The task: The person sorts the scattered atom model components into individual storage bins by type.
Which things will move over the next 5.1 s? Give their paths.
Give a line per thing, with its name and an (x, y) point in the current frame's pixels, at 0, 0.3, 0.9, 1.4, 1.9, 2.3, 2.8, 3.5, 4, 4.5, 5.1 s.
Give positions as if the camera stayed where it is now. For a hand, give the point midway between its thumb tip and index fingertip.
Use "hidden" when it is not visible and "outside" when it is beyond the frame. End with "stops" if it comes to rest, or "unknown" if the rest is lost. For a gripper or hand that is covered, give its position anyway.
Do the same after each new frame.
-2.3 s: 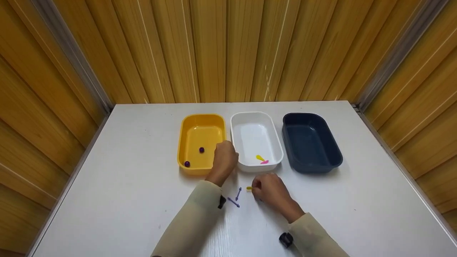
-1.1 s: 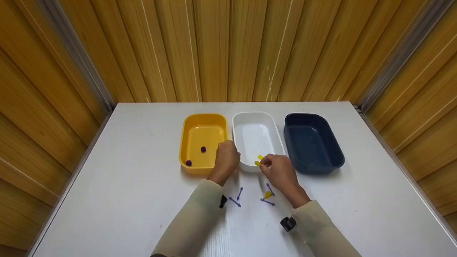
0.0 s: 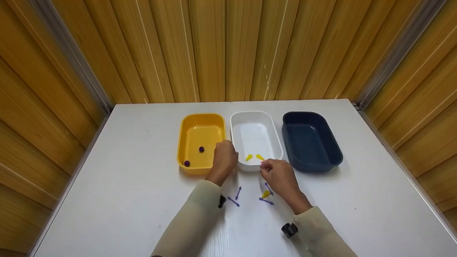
yellow teardrop-shaped model piece: (266, 194) (266, 194) (265, 194) (264, 194) (263, 193) (262, 189) (266, 170) (270, 166) (273, 159) (267, 161) (267, 161)
right hand: (265, 172) (266, 179) (269, 190) (270, 194) (270, 195) (270, 191) (273, 174) (276, 163) (280, 157) (281, 158) (294, 157)

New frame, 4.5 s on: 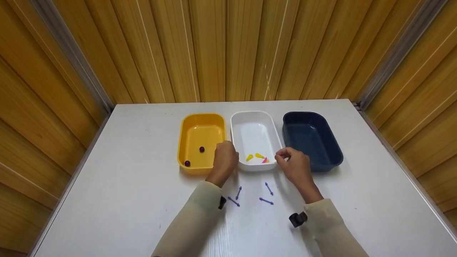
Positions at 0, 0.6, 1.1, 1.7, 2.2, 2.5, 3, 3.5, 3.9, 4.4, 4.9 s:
purple bond stick: (233, 201) (233, 201) (233, 201) (233, 201) (235, 202) (236, 202) (238, 200) (257, 184) (273, 176) (290, 165) (300, 157)
left hand: (239, 154) (242, 160) (239, 183) (235, 200) (236, 200) (236, 201) (237, 199) (255, 189) (272, 179) (286, 168) (297, 163)
right hand: (281, 158) (294, 157) (323, 150) (347, 155) (346, 156) stops

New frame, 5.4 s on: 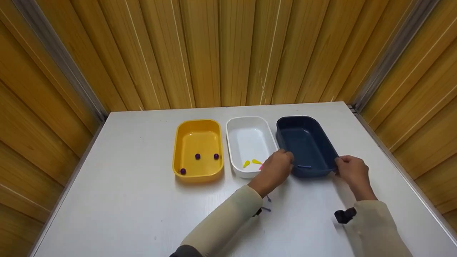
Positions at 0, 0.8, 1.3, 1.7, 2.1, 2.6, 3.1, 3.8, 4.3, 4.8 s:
purple bond stick: (236, 200) (236, 200) (236, 200) (236, 200) (236, 200) (236, 200) (238, 197) (249, 189) (266, 182) (283, 172)
left hand: (296, 166) (289, 174) (278, 182) (269, 188) (253, 195) (240, 205) (235, 203) (247, 195) (264, 186) (279, 176)

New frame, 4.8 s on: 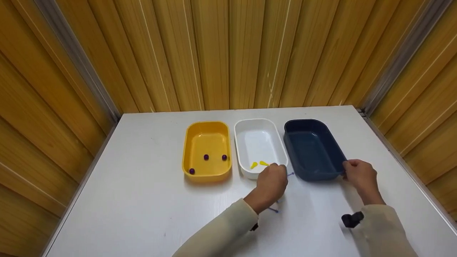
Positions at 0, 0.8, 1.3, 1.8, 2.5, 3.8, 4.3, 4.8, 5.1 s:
purple bond stick: (290, 174) (308, 166) stops
left hand: (286, 178) (303, 171) (306, 169) (303, 172) (292, 180) (278, 194) (275, 193) (276, 194) (278, 192)

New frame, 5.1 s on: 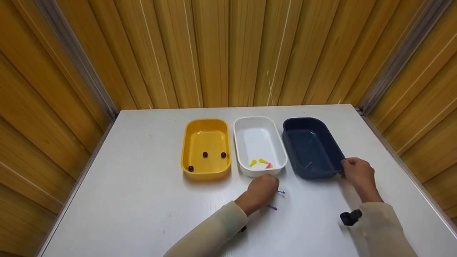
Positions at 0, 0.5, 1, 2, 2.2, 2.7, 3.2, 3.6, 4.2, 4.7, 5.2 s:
purple bond stick: (281, 192) (289, 186) (301, 176) hidden hidden hidden hidden hidden hidden hidden hidden
left hand: (277, 190) (285, 186) (296, 179) (304, 168) (305, 167) (302, 172) (292, 184) (284, 189) (275, 199) (269, 204) (268, 207)

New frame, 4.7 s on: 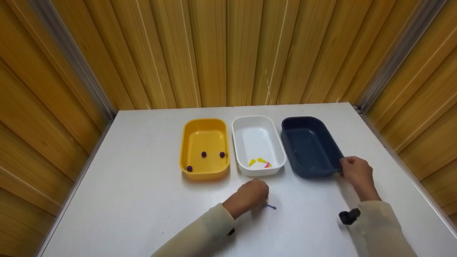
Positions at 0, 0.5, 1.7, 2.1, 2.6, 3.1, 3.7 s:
purple bond stick: (271, 206) (271, 206) (287, 190) (294, 183) (303, 171) (306, 166) (312, 168)
left hand: (268, 203) (267, 206) (282, 191) (290, 186) (297, 175) (300, 170) (304, 169)

